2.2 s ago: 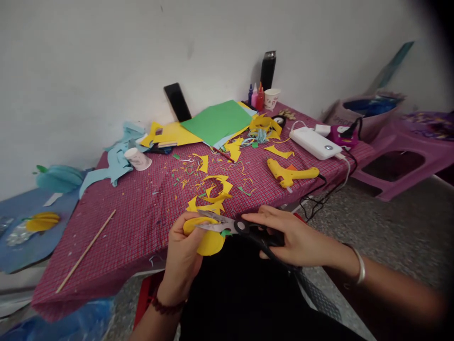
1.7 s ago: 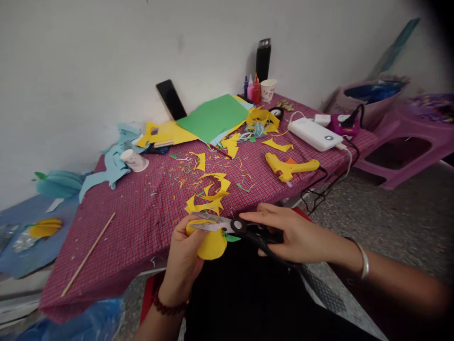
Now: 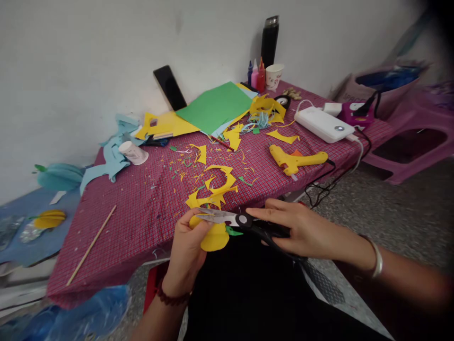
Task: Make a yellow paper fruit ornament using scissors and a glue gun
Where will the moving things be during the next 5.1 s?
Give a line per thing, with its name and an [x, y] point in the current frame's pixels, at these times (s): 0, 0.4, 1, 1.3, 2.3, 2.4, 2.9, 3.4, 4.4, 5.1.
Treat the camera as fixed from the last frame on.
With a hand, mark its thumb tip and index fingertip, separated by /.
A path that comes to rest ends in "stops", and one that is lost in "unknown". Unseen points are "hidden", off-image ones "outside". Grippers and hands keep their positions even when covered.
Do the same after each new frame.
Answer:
black-handled scissors: [250, 224] [249, 221] [247, 228] [244, 224] [243, 232] [243, 232] [244, 233] [246, 234] [248, 235] [248, 226]
yellow paper fruit with green leaf: [212, 234] [213, 233] [204, 229] [210, 231] [204, 235] [204, 235] [203, 235] [204, 236] [208, 243] [206, 225]
left hand: [217, 220]/[209, 214] [217, 217]/[210, 214] [206, 217]/[201, 215] [211, 228]/[205, 203] [205, 218]/[199, 222] [204, 218]/[199, 221] [205, 217]/[199, 221] [204, 218]/[198, 221] [214, 224]/[205, 225] [213, 223]/[211, 212]
right hand: [267, 236]/[243, 211] [260, 238]/[242, 213] [258, 251]/[237, 229] [255, 243]/[238, 229] [252, 255]/[236, 233] [250, 256]/[235, 233] [249, 256]/[234, 232] [250, 255]/[235, 233] [256, 260]/[237, 234] [253, 249]/[240, 227]

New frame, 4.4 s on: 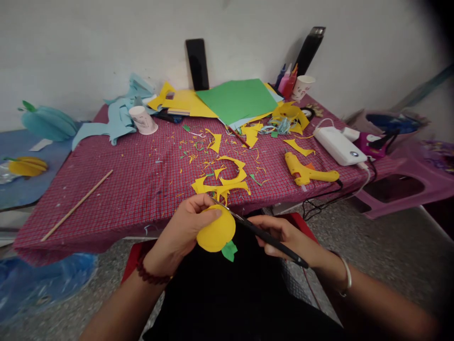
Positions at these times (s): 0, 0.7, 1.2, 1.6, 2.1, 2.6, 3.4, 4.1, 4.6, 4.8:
black-handled scissors: [255, 230] [255, 222] [256, 223] [258, 223] [259, 224] [253, 228] [256, 230] [259, 219] [260, 228] [259, 246]
yellow paper fruit with green leaf: [216, 229] [214, 211] [215, 212] [218, 213] [216, 215] [215, 219] [227, 229] [218, 226] [213, 240] [209, 267]
left hand: [226, 211]/[215, 211] [223, 210]/[220, 200] [229, 206]/[221, 197] [232, 208]/[226, 200] [230, 208]/[225, 203] [224, 207]/[221, 204] [229, 223]/[226, 215] [229, 214]/[220, 210] [222, 230]/[219, 224] [220, 256]/[216, 248]
right hand: [261, 256]/[243, 227] [259, 245]/[246, 222] [260, 246]/[241, 221] [260, 245]/[242, 221] [261, 245]/[245, 221] [259, 252]/[245, 221] [265, 256]/[249, 217] [265, 242]/[252, 212] [272, 258]/[252, 219] [272, 275]/[249, 234]

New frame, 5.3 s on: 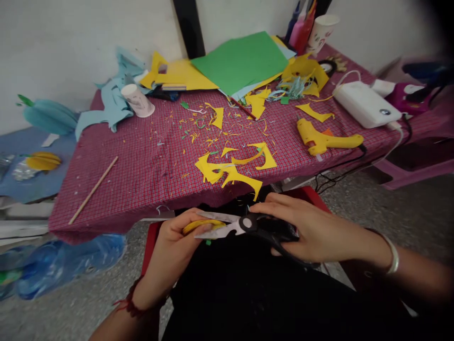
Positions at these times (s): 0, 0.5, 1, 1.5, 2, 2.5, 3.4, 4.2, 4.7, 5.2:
yellow paper fruit with green leaf: [206, 227] [209, 228] [210, 230] [212, 231] [219, 235] [217, 234] [215, 235] [216, 236] [216, 233] [221, 232]
left hand: [215, 225]/[216, 223] [210, 225]/[210, 214] [215, 225]/[214, 216] [216, 222]/[212, 214] [222, 223]/[218, 218] [220, 226]/[216, 217] [221, 221]/[215, 215] [221, 224]/[212, 211] [215, 218]/[211, 214] [216, 222]/[216, 217]
right hand: [274, 247]/[248, 213] [267, 239]/[241, 214] [266, 236]/[241, 214] [265, 234]/[244, 214] [264, 237]/[244, 217] [269, 241]/[244, 214] [268, 233]/[246, 212] [265, 234]/[243, 212] [265, 232]/[244, 210] [261, 241]/[242, 212]

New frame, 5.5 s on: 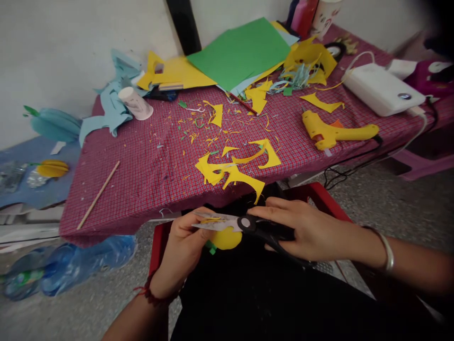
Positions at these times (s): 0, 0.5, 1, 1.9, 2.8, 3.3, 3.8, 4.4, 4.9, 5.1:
black-handled scissors: [254, 226] [255, 227] [249, 221] [221, 181] [249, 152] [262, 201] [257, 203] [252, 199] stops
yellow paper fruit with green leaf: [223, 236] [223, 240] [218, 236] [215, 226] [209, 184] [208, 191] [211, 187] [208, 186] [214, 191] [213, 192]
left hand: [216, 225]/[217, 219] [219, 223]/[219, 219] [222, 224]/[222, 218] [229, 217]/[222, 210] [212, 166]/[207, 162] [214, 176]/[199, 178] [213, 170]/[199, 173] [210, 170]/[198, 177] [216, 175]/[204, 181] [215, 175]/[203, 182]
right hand: [267, 241]/[245, 217] [269, 238]/[246, 215] [257, 248]/[238, 215] [222, 225]/[218, 191] [244, 196]/[237, 154] [280, 239]/[248, 196] [267, 234]/[240, 195] [260, 229]/[240, 194] [256, 229]/[243, 190] [255, 228]/[242, 190]

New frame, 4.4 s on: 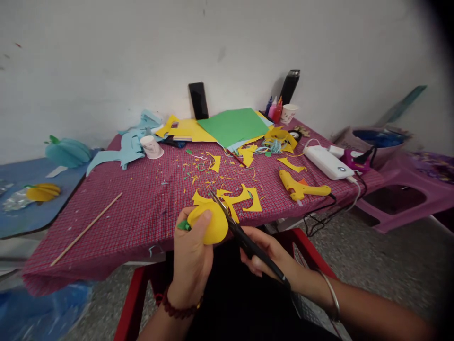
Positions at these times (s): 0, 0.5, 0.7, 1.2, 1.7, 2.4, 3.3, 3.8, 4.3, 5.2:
black-handled scissors: [243, 238] [245, 238] [244, 238] [245, 238] [248, 239] [248, 241] [252, 243] [250, 233] [246, 240] [247, 240]
yellow paper fruit with green leaf: [209, 224] [213, 228] [212, 229] [208, 229] [211, 231] [213, 241] [221, 244] [216, 218] [218, 236] [217, 231]
left hand: [212, 210]/[201, 214] [217, 214]/[205, 218] [216, 215]/[204, 219] [214, 216]/[199, 219] [217, 218]/[203, 220] [221, 226]/[210, 224] [227, 232]/[215, 229] [215, 215]/[211, 206] [222, 224]/[216, 217] [225, 220]/[217, 215]
right hand: [250, 266]/[233, 233] [246, 267]/[235, 229] [245, 266]/[235, 229] [247, 264]/[233, 232] [249, 263]/[235, 230] [256, 265]/[242, 229] [262, 263]/[245, 231] [252, 255]/[242, 225] [252, 267]/[241, 231] [252, 265]/[241, 233]

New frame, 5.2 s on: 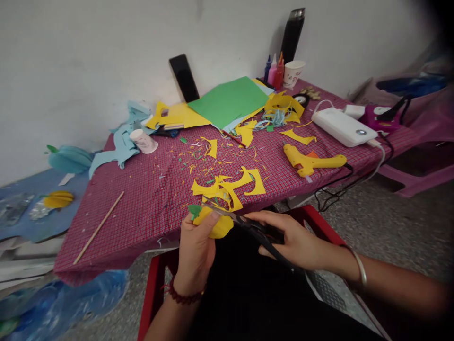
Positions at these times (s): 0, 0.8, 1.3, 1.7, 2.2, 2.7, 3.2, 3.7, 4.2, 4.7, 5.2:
black-handled scissors: [250, 226] [251, 229] [258, 223] [258, 225] [257, 228] [257, 227] [267, 203] [229, 176] [225, 177] stops
yellow paper fruit with green leaf: [215, 222] [217, 225] [212, 222] [216, 224] [219, 233] [220, 237] [218, 229] [207, 227] [201, 242] [198, 230] [205, 216]
left hand: [221, 210]/[214, 205] [227, 213]/[219, 206] [220, 212]/[216, 206] [216, 223]/[219, 217] [222, 223]/[218, 218] [225, 224]/[220, 217] [225, 216]/[217, 213] [217, 219]/[205, 198] [195, 211]/[193, 211] [187, 222]/[199, 208] [194, 213]/[195, 193]
right hand: [256, 252]/[243, 220] [257, 255]/[242, 222] [265, 247]/[247, 217] [268, 247]/[253, 214] [268, 246]/[247, 215] [268, 246]/[248, 216] [263, 214]/[251, 191] [233, 196]/[228, 186] [205, 236]/[222, 230] [202, 226]/[220, 220] [204, 215]/[218, 216]

